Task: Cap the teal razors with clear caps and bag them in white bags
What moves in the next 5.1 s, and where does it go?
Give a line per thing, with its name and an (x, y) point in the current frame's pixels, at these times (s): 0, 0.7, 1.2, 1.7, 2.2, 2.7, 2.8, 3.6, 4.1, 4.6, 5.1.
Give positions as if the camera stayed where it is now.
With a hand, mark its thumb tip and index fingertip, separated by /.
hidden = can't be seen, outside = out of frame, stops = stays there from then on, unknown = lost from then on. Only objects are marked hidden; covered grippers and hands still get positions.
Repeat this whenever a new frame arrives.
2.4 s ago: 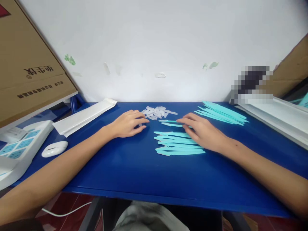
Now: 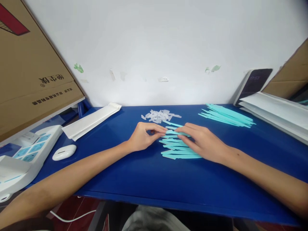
teal razor: hidden hidden (184, 131) (183, 132) (181, 132) (174, 139) (176, 138) (181, 133) (184, 133) hidden hidden
teal razor: hidden hidden hidden hidden hidden hidden hidden hidden hidden (181, 144) (182, 132)
clear razor cap: hidden hidden (160, 132) (159, 134) (159, 135) (163, 138) (163, 136) (161, 135) (169, 130) hidden hidden
left hand: (165, 134)/(166, 133) (153, 126)/(157, 121) (158, 133)/(158, 133) (157, 135)/(155, 136) (158, 136)/(157, 137) (163, 138)/(162, 139) (162, 137)/(161, 138) (160, 136)/(159, 136) (160, 133)/(165, 122) (157, 130)/(163, 132) (161, 135)/(162, 136)
right hand: (181, 135)/(174, 132) (183, 139)/(178, 139) (187, 138)/(190, 141) (190, 132)/(184, 132) (192, 131)/(182, 129) (185, 138)/(176, 137) (185, 138)/(178, 137) (187, 134)/(182, 134) (189, 133)/(189, 134) (185, 143)/(188, 147) (185, 134)/(182, 135)

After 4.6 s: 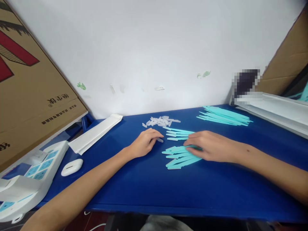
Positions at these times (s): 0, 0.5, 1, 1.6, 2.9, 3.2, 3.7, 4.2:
teal razor: (183, 148) (180, 138) (174, 139) (168, 140) (172, 142) stops
left hand: (158, 137)/(165, 138) (163, 142)/(164, 142) (163, 141)/(164, 140) (163, 145)/(166, 140) (158, 136)/(161, 136) (159, 134)/(158, 133) (161, 137)/(158, 136) (160, 138)/(159, 135)
right hand: (187, 148)/(190, 151) (185, 139)/(183, 140) (182, 139)/(180, 140) (173, 142)/(171, 142) (182, 142)/(183, 145) (182, 138)/(181, 141) (181, 138)/(177, 138) (180, 138)/(178, 138)

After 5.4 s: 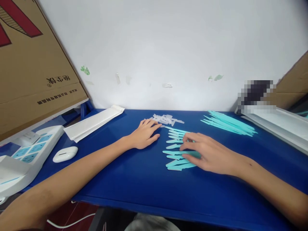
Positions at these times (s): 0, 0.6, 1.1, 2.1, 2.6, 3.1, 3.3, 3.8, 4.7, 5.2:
teal razor: (179, 153) (181, 152) (186, 140) (181, 141) hidden hidden hidden hidden hidden hidden
teal razor: hidden hidden hidden (183, 157) (189, 147) hidden hidden hidden hidden hidden
teal razor: hidden hidden hidden hidden hidden (188, 156) (188, 156) (187, 148) (182, 138) hidden
clear razor cap: hidden (160, 133) (162, 137) (170, 141) hidden hidden hidden hidden hidden hidden
clear razor cap: hidden hidden hidden hidden hidden hidden hidden (160, 133) (169, 136) hidden
left hand: (159, 135)/(163, 126) (160, 133)/(160, 135) (159, 138)/(163, 138) (169, 143)/(169, 140) (165, 136)/(168, 124) (160, 133)/(164, 130) (160, 134)/(163, 135) (161, 131)/(163, 131) (168, 137)/(167, 135) (160, 134)/(165, 125)
right hand: (183, 153)/(180, 152) (185, 151)/(187, 154) (186, 143)/(192, 145) (186, 141)/(182, 143) (184, 148)/(188, 148) (198, 161)/(189, 154) (193, 160)/(187, 153) (186, 150)/(191, 153) (184, 139)/(181, 140) (190, 144)/(190, 143)

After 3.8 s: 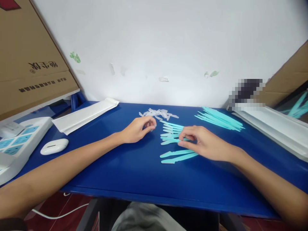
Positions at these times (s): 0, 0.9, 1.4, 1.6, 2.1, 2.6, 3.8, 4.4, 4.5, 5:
teal razor: (180, 141) (176, 132) hidden hidden hidden hidden hidden hidden hidden hidden
teal razor: (179, 153) (179, 153) (179, 153) (179, 153) (179, 150) (179, 127) (172, 138) stops
teal razor: (181, 158) (181, 158) (181, 158) (181, 158) (181, 158) (181, 158) (181, 158) (187, 135) (188, 138) (184, 130)
clear razor cap: (154, 126) (163, 129) hidden hidden hidden hidden hidden hidden hidden hidden
clear razor cap: hidden hidden hidden hidden hidden hidden hidden (157, 120) (156, 124) (158, 126)
left hand: (155, 124)/(157, 124) (162, 130)/(161, 129) (155, 128)/(159, 119) (153, 127)/(158, 128) (157, 128)/(159, 129) (158, 127)/(158, 123) (149, 123)/(151, 115) (151, 127)/(158, 122) (151, 126)/(156, 124) (152, 129)/(160, 128)
right hand: (179, 143)/(183, 146) (178, 132)/(175, 134) (183, 137)/(183, 137) (183, 151)/(182, 150) (182, 148)/(185, 150) (185, 129)/(179, 126) (181, 150)/(176, 146) (181, 141)/(186, 143) (183, 136)/(189, 139) (183, 130)/(185, 132)

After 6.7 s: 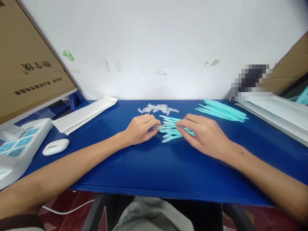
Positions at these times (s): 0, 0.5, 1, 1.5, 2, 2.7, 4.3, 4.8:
bunch of capped teal razors: hidden hidden (177, 129) (176, 129) (175, 132) (164, 122) (173, 120) (171, 124)
left hand: (159, 127)/(159, 127) (159, 127)/(159, 126) (160, 127)/(162, 121) (158, 124)/(150, 131) (160, 125)/(147, 133) (177, 79)/(193, 89) (187, 88)/(191, 102) (116, 105)/(109, 96)
right hand: (181, 127)/(177, 127) (183, 125)/(179, 126) (181, 129)/(175, 124) (179, 137)/(172, 120) (187, 133)/(177, 130) (146, 131)/(160, 134) (155, 125)/(165, 131) (168, 128)/(175, 130)

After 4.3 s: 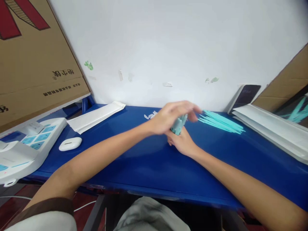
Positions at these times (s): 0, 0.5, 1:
white paper bag: (96, 117) (100, 115) (122, 112)
bunch of capped teal razors: (178, 126) (175, 130) (193, 120)
left hand: (192, 101)/(195, 112) (125, 110)/(119, 101) (145, 117)/(152, 100)
right hand: (162, 130)/(170, 136) (172, 133)/(179, 136) (191, 123)/(191, 124)

